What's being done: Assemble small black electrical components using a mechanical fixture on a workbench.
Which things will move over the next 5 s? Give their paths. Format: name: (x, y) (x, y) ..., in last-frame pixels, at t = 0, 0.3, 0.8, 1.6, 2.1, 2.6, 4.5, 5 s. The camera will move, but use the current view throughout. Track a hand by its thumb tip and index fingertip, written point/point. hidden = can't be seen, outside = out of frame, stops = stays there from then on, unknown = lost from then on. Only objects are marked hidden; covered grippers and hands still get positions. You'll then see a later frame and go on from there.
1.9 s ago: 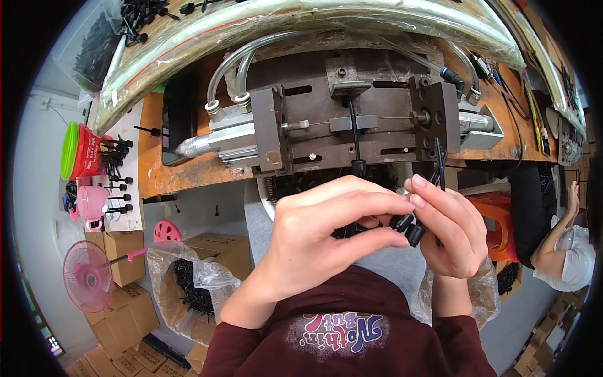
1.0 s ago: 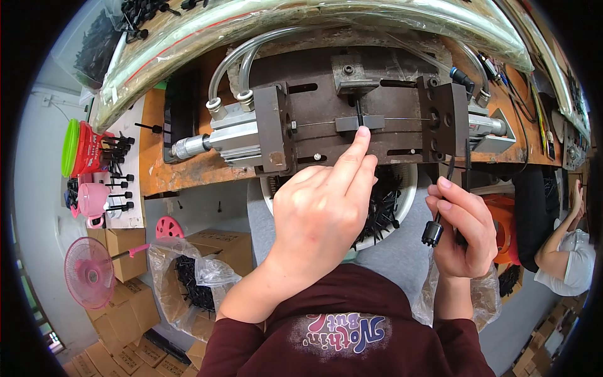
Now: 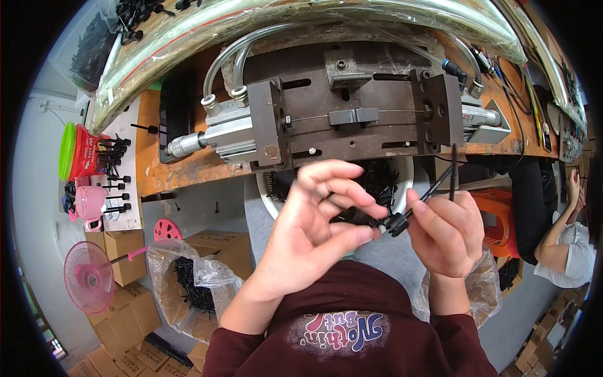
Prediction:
black plastic stem with round cap: (347, 216) (326, 262) (383, 184) hidden hidden hidden hidden hidden
black plastic stem with round cap: (418, 200) (386, 192) (355, 112) (337, 162) (323, 201) (349, 217) (387, 196) (386, 228)
black plastic stem with round cap: (452, 188) (441, 180) (471, 187) (358, 115) (356, 117) hidden hidden hidden
left hand: (376, 238)/(367, 186) (372, 240)/(378, 207) (362, 178)/(360, 156) (358, 238)/(333, 205) (320, 210)/(353, 213) (351, 237)/(365, 247) (315, 263)/(303, 243) (355, 288)/(363, 270)
right hand: (405, 202)/(417, 203) (393, 199)/(406, 191) (429, 212)/(471, 186) (375, 176)/(372, 160) (370, 172)/(368, 157) (356, 192)/(341, 190) (406, 173)/(388, 177) (415, 184)/(393, 192)

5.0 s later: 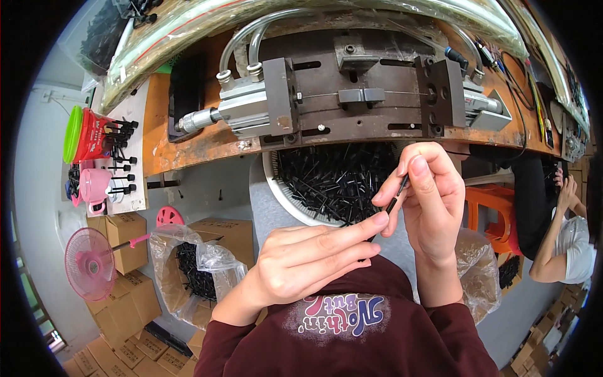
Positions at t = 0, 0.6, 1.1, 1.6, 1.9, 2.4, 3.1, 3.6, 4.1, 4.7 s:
black plastic stem with round cap: (393, 202) (393, 208) (389, 209) (381, 159) (362, 96) (362, 96) hidden hidden hidden hidden
left hand: (361, 265)/(370, 244) (363, 265)/(366, 248) (362, 267)/(367, 247) (366, 216)/(372, 192) (369, 157)/(368, 136) (366, 154)/(361, 144) (280, 175)/(262, 161) (271, 196)/(253, 180) outside outside
right hand: (420, 159)/(399, 167) (418, 171)/(396, 172) (406, 181)/(389, 177) (392, 186)/(383, 166) (389, 207)/(382, 198) (382, 220)/(386, 201) (344, 184)/(351, 143) (375, 203)/(384, 163) (350, 239)/(349, 219) (342, 233)/(344, 224)

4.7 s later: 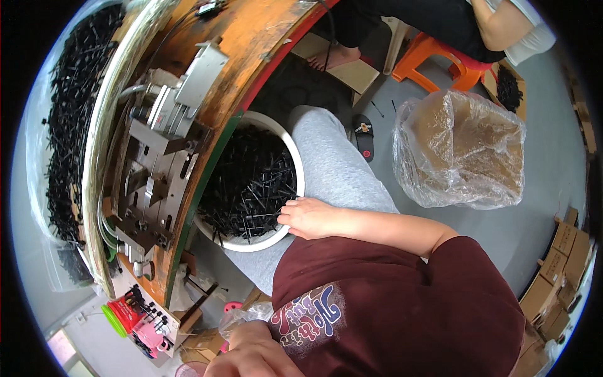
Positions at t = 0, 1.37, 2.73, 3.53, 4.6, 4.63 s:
bunch of black capped stems: hidden hidden hidden (90, 131) (71, 79) (71, 81)
left hand: outside outside (204, 361)/outside (242, 261)/(218, 270) (233, 254)/(182, 275) (232, 253)/(180, 275)
right hand: (292, 231)/(287, 224) (267, 238)/(257, 234) (215, 344)/(154, 337) (91, 122)/(85, 122) (65, 94)/(71, 83) (65, 96)/(70, 85)

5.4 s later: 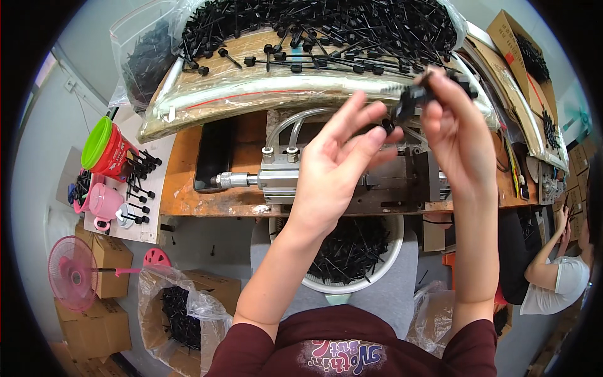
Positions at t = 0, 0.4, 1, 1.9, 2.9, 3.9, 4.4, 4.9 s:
bunch of black capped stems: (424, 95) (415, 167) (475, 114) (442, 88) (458, 253) (413, 280) (414, 280) hidden
black plastic stem with round cap: hidden hidden (359, 196) (369, 193) (364, 179) stops
left hand: (379, 135)/(365, 102) (389, 208)/(381, 161) (353, 229)/(353, 193) (369, 236)/(371, 214) (364, 225)/(365, 208) (368, 222)/(368, 206) stops
right hand: (438, 78)/(423, 70) (432, 146)/(420, 140) (465, 101)/(463, 90) (437, 91)/(425, 72) (451, 263)/(457, 254) (412, 283)/(418, 282) (413, 292)/(420, 282) (413, 291)/(414, 286)

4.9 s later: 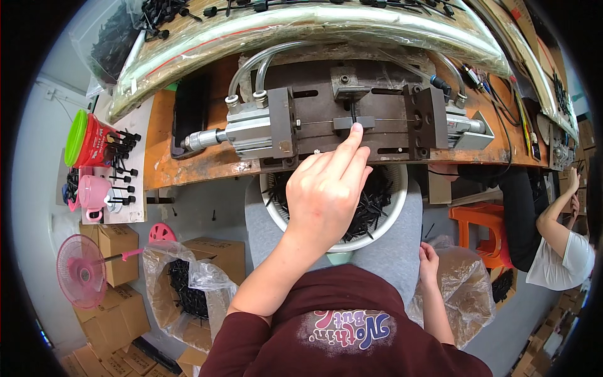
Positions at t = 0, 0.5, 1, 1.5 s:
black plastic stem with round cap: hidden (416, 244) (415, 212) (374, 137)
left hand: (363, 171)/(362, 153) (362, 171)/(359, 155) (362, 171)/(360, 156) (347, 237)/(348, 222)
right hand: (419, 247)/(420, 241) (419, 242)/(421, 230) (401, 240)/(413, 225) (379, 188)/(380, 170)

